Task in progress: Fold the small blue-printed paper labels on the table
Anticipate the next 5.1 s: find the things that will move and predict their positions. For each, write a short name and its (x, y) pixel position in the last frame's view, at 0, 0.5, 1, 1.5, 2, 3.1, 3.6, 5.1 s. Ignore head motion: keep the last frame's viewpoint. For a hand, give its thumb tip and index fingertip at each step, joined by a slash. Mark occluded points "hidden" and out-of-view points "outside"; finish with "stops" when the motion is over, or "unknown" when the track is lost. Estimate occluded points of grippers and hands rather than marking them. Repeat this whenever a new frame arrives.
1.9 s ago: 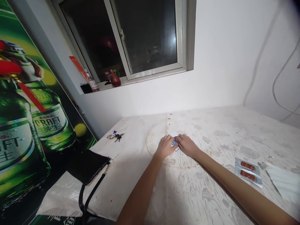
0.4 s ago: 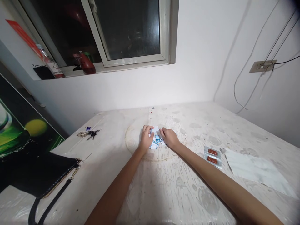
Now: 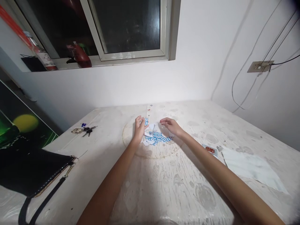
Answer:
left hand: (144, 120)/(142, 116) (153, 137)/(150, 123) (153, 134)/(150, 123) (149, 132)/(153, 128) (151, 135)/(151, 129) (156, 129)/(157, 127) (156, 131)/(159, 130) (155, 133)/(154, 125)
right hand: (163, 124)/(160, 122) (157, 139)/(154, 131) (161, 131)/(158, 127) (158, 136)/(160, 129) (153, 141)/(153, 133) (158, 136)/(157, 133) (162, 134)/(158, 128) (162, 133)/(159, 128)

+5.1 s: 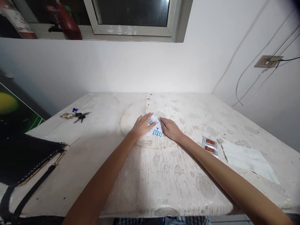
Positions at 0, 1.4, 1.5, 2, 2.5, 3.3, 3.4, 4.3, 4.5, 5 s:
pile of blue-printed paper labels: (155, 127) (156, 128) (157, 126) (153, 124) (149, 125) (151, 126) (151, 126) (153, 125) (153, 123) (158, 122)
left hand: (156, 123)/(154, 114) (152, 126)/(155, 124) (151, 126)/(153, 121) (151, 128)/(150, 122) (162, 139)/(157, 129) (165, 142)/(163, 133) (166, 143)/(166, 134) (156, 133)/(159, 128) (153, 131)/(154, 125) (158, 126)/(157, 119)
right hand: (163, 123)/(159, 118) (159, 129)/(156, 123) (161, 126)/(161, 120) (155, 129)/(154, 122) (153, 120)/(153, 115) (146, 114)/(146, 110) (147, 112)/(146, 109) (148, 109)/(143, 112) (158, 114)/(155, 114) (165, 123)/(162, 119)

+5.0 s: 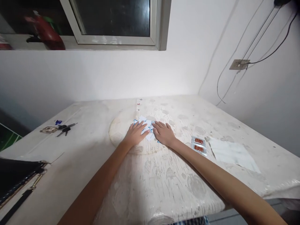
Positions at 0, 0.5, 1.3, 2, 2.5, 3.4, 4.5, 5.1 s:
small stack of blue-printed paper labels: hidden hidden hidden (139, 132) (139, 133) (149, 138) (152, 145) (152, 146)
left hand: (148, 131)/(147, 125) (148, 132)/(149, 132) (153, 137)/(154, 135) (139, 130)/(137, 130) (140, 132)/(140, 129) (147, 141)/(149, 135) (149, 147)/(152, 142) (150, 147)/(152, 144)
right hand: (155, 128)/(152, 124) (162, 139)/(162, 135) (160, 136)/(157, 134) (153, 142)/(149, 138) (154, 139)/(149, 137) (154, 137)/(147, 137) (158, 149)/(155, 146) (158, 148)/(155, 146)

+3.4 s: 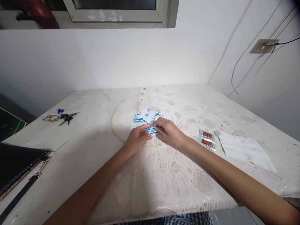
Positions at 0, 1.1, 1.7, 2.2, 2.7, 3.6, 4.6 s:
small stack of blue-printed paper labels: (152, 130) (155, 137) (155, 138) (158, 138) (158, 141) (158, 141) (156, 140)
left hand: (150, 133)/(152, 127) (152, 139)/(155, 134) (153, 140)/(155, 136) (154, 135)/(152, 142) (153, 137)/(154, 141) (155, 140)/(154, 141) (154, 141)/(154, 143)
right hand: (158, 129)/(150, 128) (162, 142)/(158, 138) (162, 141)/(159, 139) (162, 140)/(158, 138) (167, 142)/(166, 141) (166, 142)/(167, 144) (162, 142)/(161, 143)

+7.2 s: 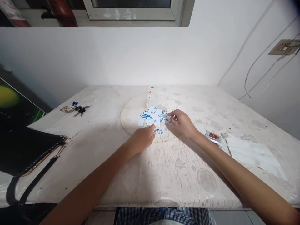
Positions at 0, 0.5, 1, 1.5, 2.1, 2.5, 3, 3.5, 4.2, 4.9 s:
right hand: (171, 119)/(168, 118) (165, 123)/(163, 117) (167, 120)/(164, 114) (175, 114)/(169, 110) (168, 119)/(166, 114) (166, 128)/(159, 126) (170, 124)/(161, 119) (159, 134)/(151, 133) (165, 132)/(157, 129) (165, 131)/(156, 129)

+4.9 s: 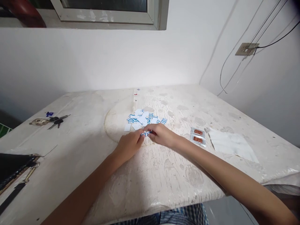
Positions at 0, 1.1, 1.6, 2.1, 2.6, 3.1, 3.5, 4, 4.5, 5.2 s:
single blue-printed paper label: hidden hidden hidden hidden hidden hidden hidden (154, 119) (147, 132) (148, 135)
right hand: (151, 134)/(142, 134) (167, 127)/(168, 127) (164, 125)/(159, 123) (151, 135)/(146, 130) (151, 134)/(147, 128) (157, 122)/(155, 116) (156, 122)/(153, 117) (156, 117)/(155, 115) (149, 131)/(151, 130) (149, 134)/(147, 133)

